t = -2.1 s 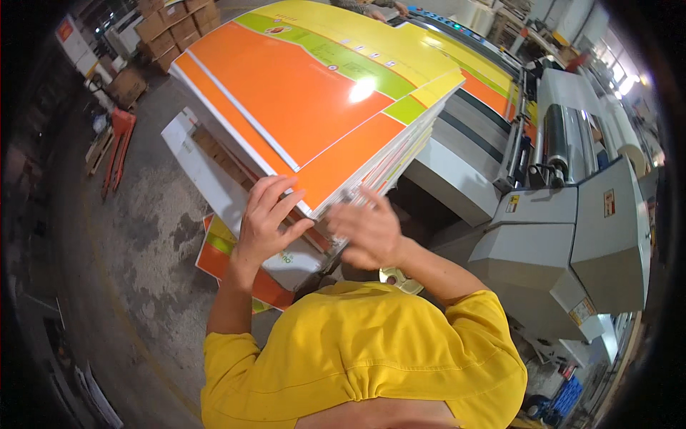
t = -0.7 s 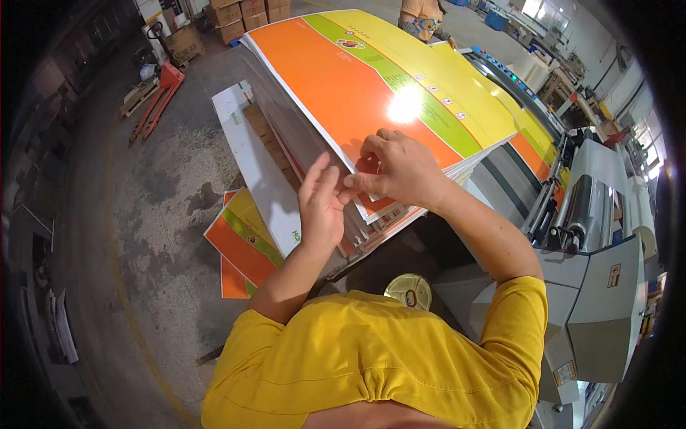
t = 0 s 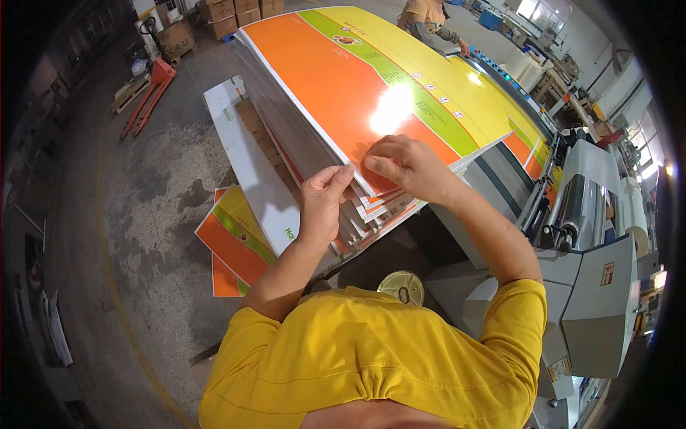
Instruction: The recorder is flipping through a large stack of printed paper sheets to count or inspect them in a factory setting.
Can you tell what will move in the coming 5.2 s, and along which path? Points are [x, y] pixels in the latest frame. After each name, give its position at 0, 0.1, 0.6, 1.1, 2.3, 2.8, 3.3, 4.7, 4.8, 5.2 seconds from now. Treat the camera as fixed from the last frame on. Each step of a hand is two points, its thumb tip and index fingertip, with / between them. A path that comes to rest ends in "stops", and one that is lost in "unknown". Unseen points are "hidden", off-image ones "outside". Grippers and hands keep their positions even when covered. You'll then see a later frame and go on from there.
bunch of orange, green and yellow printed sheets: [364, 88] [368, 87] [371, 87] [375, 87] [374, 85] [383, 93] [381, 90] [380, 85] [378, 86] [372, 95]
left hand: [349, 167]/[357, 169] [349, 167]/[358, 169] [346, 170]/[353, 169] [346, 171]/[353, 167] [349, 175]/[356, 175] [343, 174]/[347, 175] [353, 175]/[357, 174] [337, 175]/[324, 148] [341, 175]/[325, 149] [347, 171]/[335, 149]
right hand: [373, 163]/[373, 159] [385, 169]/[380, 157] [398, 173]/[398, 146] [377, 189]/[379, 168] [385, 167]/[392, 163] [374, 180]/[382, 178] [382, 174]/[389, 171] [381, 170]/[375, 158] [379, 178]/[374, 164] [373, 204]/[376, 181]

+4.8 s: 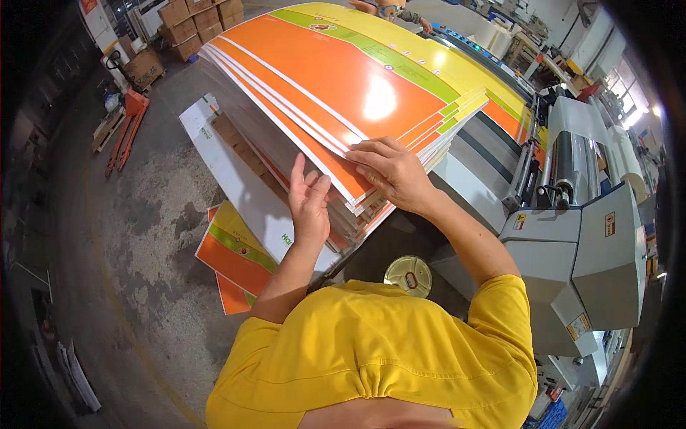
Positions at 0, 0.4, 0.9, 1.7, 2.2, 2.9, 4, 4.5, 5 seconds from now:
bunch of orange, green and yellow printed sheets: [343, 79] [339, 88] [336, 83] [337, 81] [334, 79] [334, 77] [351, 63] [347, 81] [350, 78]
left hand: [323, 174]/[304, 151] [329, 168]/[314, 149] [328, 174]/[313, 152] [332, 168]/[343, 169] [336, 173]/[342, 174] [335, 172]/[340, 170] [330, 175]/[335, 177] [326, 173]/[334, 178] [334, 180]/[335, 167]
right hand: [361, 169]/[354, 156] [360, 197]/[359, 173] [355, 177]/[362, 169] [349, 178]/[359, 165] [365, 172]/[360, 152] [359, 169]/[355, 154] [376, 102]/[382, 107] [348, 183]/[349, 166] [352, 158]/[346, 144]

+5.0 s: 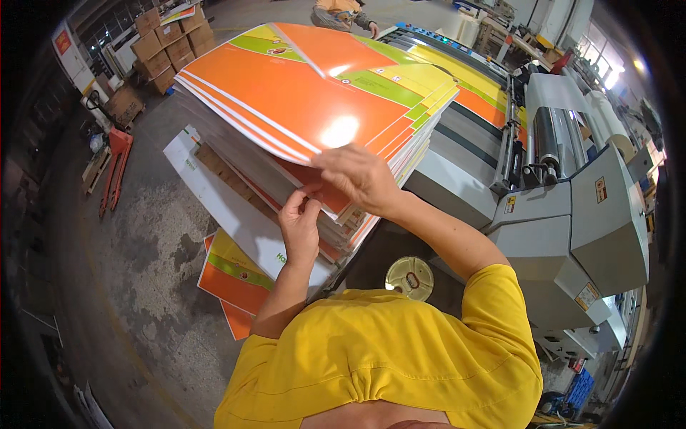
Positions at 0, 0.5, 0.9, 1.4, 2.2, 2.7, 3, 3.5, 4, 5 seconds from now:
bunch of orange, green and yellow printed sheets: [316, 93] [306, 99] [305, 96] [307, 98] [289, 73] [307, 93] [306, 76] [306, 103] stops
left hand: [317, 194]/[317, 182] [289, 190]/[281, 169] [316, 190]/[293, 169] [312, 184]/[322, 185] [326, 194]/[333, 199] [323, 191]/[328, 184] [331, 200]/[330, 182] [298, 189]/[285, 167] [318, 188]/[306, 169] [325, 191]/[334, 193]
right hand: [329, 171]/[321, 158] [332, 199]/[333, 176] [340, 168]/[350, 170] [336, 181]/[340, 176] [367, 117]/[359, 115] [343, 190]/[338, 161] [358, 134]/[348, 130] [342, 184]/[340, 164] [345, 181]/[348, 173] [349, 186]/[338, 162]

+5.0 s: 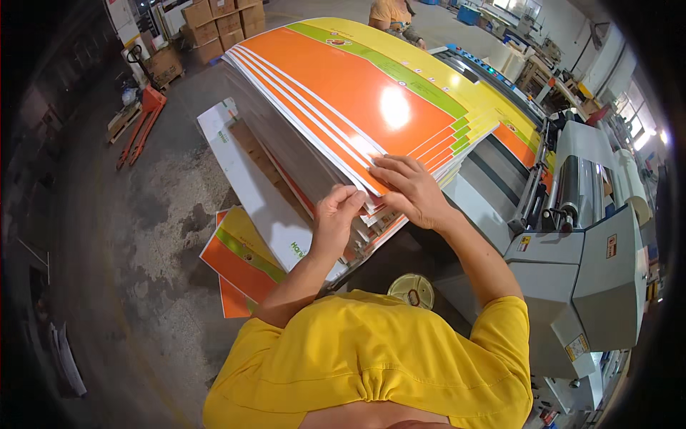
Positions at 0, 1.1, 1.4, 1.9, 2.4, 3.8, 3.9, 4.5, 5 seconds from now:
bunch of orange, green and yellow printed sheets: [359, 99] [360, 97] [363, 98] [362, 73] [361, 101] [367, 93] [366, 94] stops
left hand: [359, 190]/[367, 194] [336, 182]/[333, 165] [350, 183]/[342, 166] [355, 187]/[338, 165] [352, 186]/[355, 181] [369, 198]/[362, 198] [367, 204]/[364, 193] [340, 175]/[344, 168] [338, 175]/[343, 175]
right hand: [383, 190]/[378, 165] [366, 200]/[376, 178] [378, 181]/[379, 178] [421, 117]/[406, 122] [384, 198]/[379, 165] [392, 161]/[383, 141] [392, 169]/[384, 149] [387, 174]/[382, 154] [379, 188]/[374, 174]

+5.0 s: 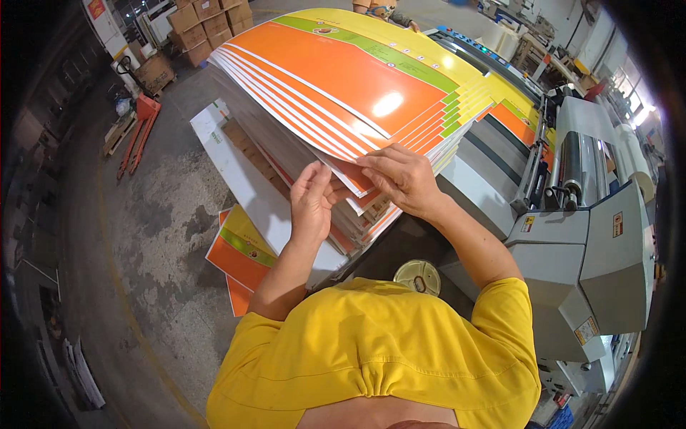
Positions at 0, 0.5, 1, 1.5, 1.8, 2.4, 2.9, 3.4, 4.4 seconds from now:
bunch of orange, green and yellow printed sheets: [348, 86] [350, 72] [349, 93] [351, 90] [350, 86] [362, 79] [353, 80] [366, 72] [366, 72]
left hand: [325, 166]/[331, 166] [328, 168]/[318, 157] [328, 186]/[336, 190] [332, 192]/[338, 203] [331, 192]/[342, 200] [335, 198]/[336, 184] [295, 181]/[304, 181] [287, 187]/[280, 177] [335, 168]/[329, 163]
right hand: [368, 177]/[361, 163] [384, 133]/[379, 125] [369, 179]/[357, 160] [365, 183]/[356, 166] [364, 182]/[358, 160] [376, 145]/[365, 144] [375, 191]/[379, 155] [635, 246]/[646, 244] [639, 261]/[644, 250]

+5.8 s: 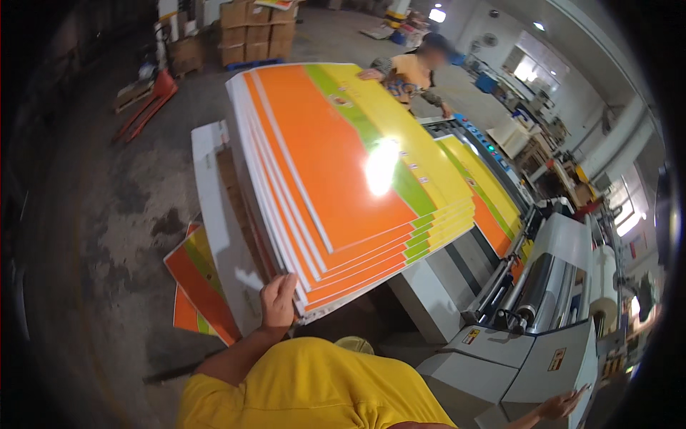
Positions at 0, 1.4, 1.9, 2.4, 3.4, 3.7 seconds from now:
bunch of orange, green and yellow printed sheets: [348, 172] [334, 186] [335, 190] [330, 186] [327, 191] [328, 192]
left hand: [291, 274]/[291, 289] [289, 276]/[302, 283] [268, 273]/[269, 250] [287, 280]/[276, 252] [294, 282]/[282, 254] [282, 278]/[286, 255]
right hand: [575, 393]/[585, 387] [315, 298]/[311, 278] [306, 306]/[315, 289] [320, 291]/[324, 286] [323, 295]/[331, 269] [307, 300]/[317, 279]

